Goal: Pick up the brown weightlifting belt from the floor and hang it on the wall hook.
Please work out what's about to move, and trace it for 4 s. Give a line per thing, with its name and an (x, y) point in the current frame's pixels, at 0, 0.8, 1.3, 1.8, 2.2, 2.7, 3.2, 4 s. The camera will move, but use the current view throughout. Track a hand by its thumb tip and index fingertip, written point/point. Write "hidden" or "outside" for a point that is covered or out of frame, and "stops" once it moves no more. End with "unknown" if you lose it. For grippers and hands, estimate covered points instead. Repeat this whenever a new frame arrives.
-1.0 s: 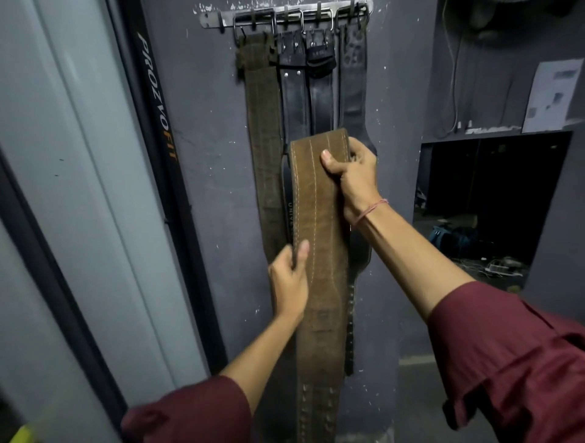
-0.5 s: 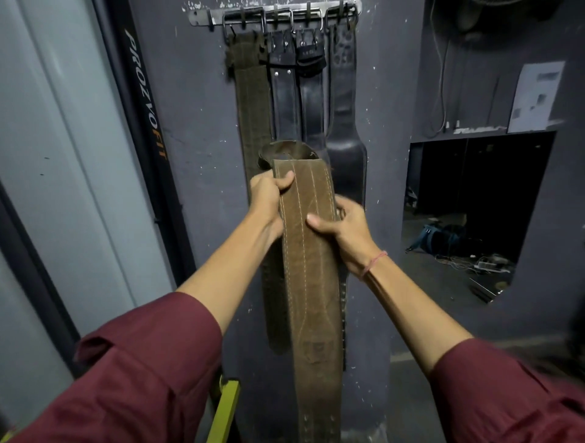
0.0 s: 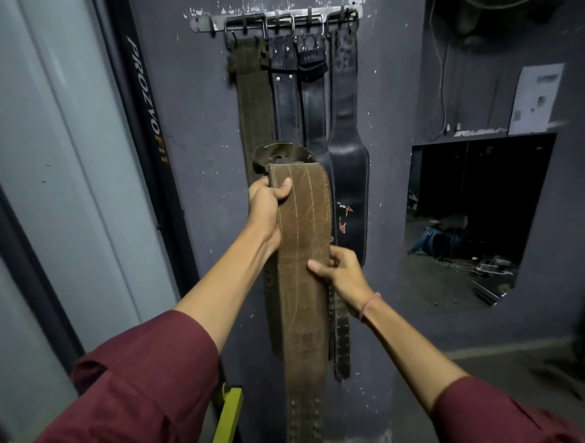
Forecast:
brown leather weightlifting belt: (304, 279) (312, 282) (305, 291) (285, 279) (285, 231) (258, 179) (225, 139) (234, 142)
left hand: (288, 189)/(291, 184) (271, 147)/(292, 175) (269, 177)/(275, 183) (257, 168)/(274, 179) (247, 130)/(258, 144) (202, 77)/(217, 97) (179, 31)/(191, 50) (190, 39)/(199, 52)
right hand: (310, 266)/(307, 256) (309, 179)/(312, 177) (311, 203)/(303, 192) (305, 168)/(296, 182) (301, 126)/(290, 137) (254, 73)/(250, 84) (231, 35)/(228, 44) (229, 32)/(236, 44)

